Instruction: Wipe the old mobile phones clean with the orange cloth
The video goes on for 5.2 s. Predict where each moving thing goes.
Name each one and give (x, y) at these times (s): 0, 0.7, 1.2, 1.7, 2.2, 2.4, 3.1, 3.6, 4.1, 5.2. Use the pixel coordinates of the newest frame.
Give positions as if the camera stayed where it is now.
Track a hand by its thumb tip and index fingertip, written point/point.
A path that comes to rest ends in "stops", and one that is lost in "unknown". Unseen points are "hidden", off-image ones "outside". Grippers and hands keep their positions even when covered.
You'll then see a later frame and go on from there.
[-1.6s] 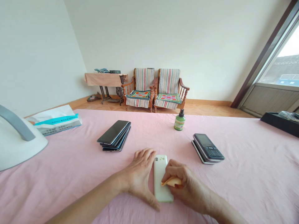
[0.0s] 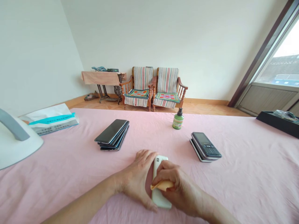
orange cloth: (162, 185) (165, 165) (161, 167) (166, 162) (169, 162) (171, 170) (176, 189) (177, 196) (167, 200) (170, 188)
right hand: (163, 186)/(151, 188) (167, 169)/(154, 165) (167, 169)/(154, 165) (170, 166)/(158, 162) (174, 168)/(165, 166) (177, 175)/(167, 174) (186, 196)/(168, 202) (184, 202)/(165, 213) (176, 203)/(163, 215) (173, 189)/(162, 194)

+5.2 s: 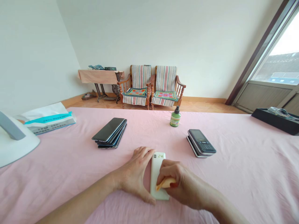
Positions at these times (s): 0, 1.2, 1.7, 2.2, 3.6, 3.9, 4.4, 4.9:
white keypad phone: (159, 175) (159, 175) (159, 176) (158, 176) (159, 175) (160, 174) (166, 174) (172, 175)
orange cloth: (166, 183) (172, 183) (168, 190) (162, 192) (167, 168) (167, 167) (179, 173) (182, 171)
left hand: (154, 207)/(160, 154) (154, 208)/(160, 155) (154, 207)/(161, 157) (154, 206)/(160, 158) (154, 203)/(159, 152) (155, 204)/(155, 144) (167, 204)/(161, 146) (176, 206)/(165, 152)
right hand: (169, 184)/(158, 188) (174, 190)/(162, 197) (175, 195)/(158, 205) (170, 194)/(155, 204) (171, 173)/(162, 171) (166, 170)/(158, 163) (169, 159)/(169, 158) (173, 155)/(172, 156)

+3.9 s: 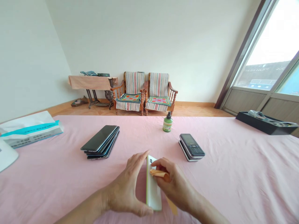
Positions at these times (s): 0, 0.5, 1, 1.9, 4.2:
white keypad phone: (153, 182) (160, 182) (166, 183) (163, 182) hidden
orange cloth: (160, 174) (172, 180) (175, 178) (187, 197) (191, 191)
left hand: (148, 216)/(148, 152) (161, 214)/(154, 153) (170, 216)/(158, 159) (154, 172)/(151, 162) unknown
right hand: (159, 177)/(152, 172) (162, 166)/(162, 165) (166, 161)/(166, 163) (178, 186)/(172, 185) (180, 187)/(179, 187)

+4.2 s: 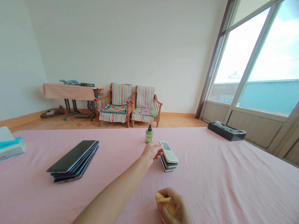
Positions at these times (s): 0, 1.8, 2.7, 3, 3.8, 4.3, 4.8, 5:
orange cloth: (166, 204) (166, 204) (156, 197) (150, 189) (151, 194) (155, 193) stops
black smartphone: (73, 156) (73, 156) (74, 156) (76, 157) (85, 155) (121, 183) (127, 201) (131, 202)
right hand: (156, 202)/(156, 202) (157, 199)/(156, 203) (146, 192)/(147, 196) (143, 186)/(143, 187) (145, 188)/(142, 189) (149, 183)/(146, 182) stops

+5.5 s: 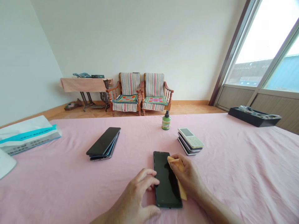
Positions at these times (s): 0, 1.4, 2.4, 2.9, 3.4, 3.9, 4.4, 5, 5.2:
orange cloth: (178, 170) (165, 160) (157, 151) (159, 150) (154, 152) (156, 151) (158, 151) (159, 150) (154, 151)
black smartphone: (166, 179) (161, 171) stops
left hand: (152, 209)/(161, 186) (160, 202)/(160, 188) stops
right hand: (171, 162)/(170, 163) (170, 163)/(161, 164) (163, 151)/(158, 154) (162, 151)/(158, 154) (161, 151)/(156, 155) (161, 152)/(157, 155) (162, 151)/(158, 155) (163, 151)/(158, 154) (160, 151)/(155, 155)

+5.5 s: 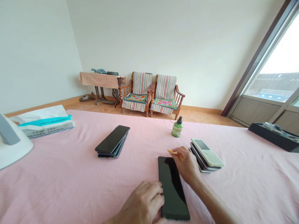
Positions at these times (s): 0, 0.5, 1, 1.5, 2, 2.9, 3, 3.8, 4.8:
orange cloth: (173, 152) (162, 158) (161, 161) (161, 167) (162, 172) (167, 179) (165, 167) (173, 171) (179, 178)
left hand: (164, 219)/(164, 205) (164, 223)/(165, 206) outside/(165, 207) (164, 223)/(165, 207) outside/(168, 208) outside/(168, 209) (165, 223)/(169, 208) (164, 223)/(168, 205) outside/(166, 206)
right hand: (175, 154)/(170, 155) (167, 162)/(158, 162) (167, 164)/(157, 165) (167, 169)/(156, 171) (167, 171)/(157, 175) (172, 178)/(162, 185) (171, 170)/(162, 171) (176, 174)/(170, 176) (179, 178)/(175, 183)

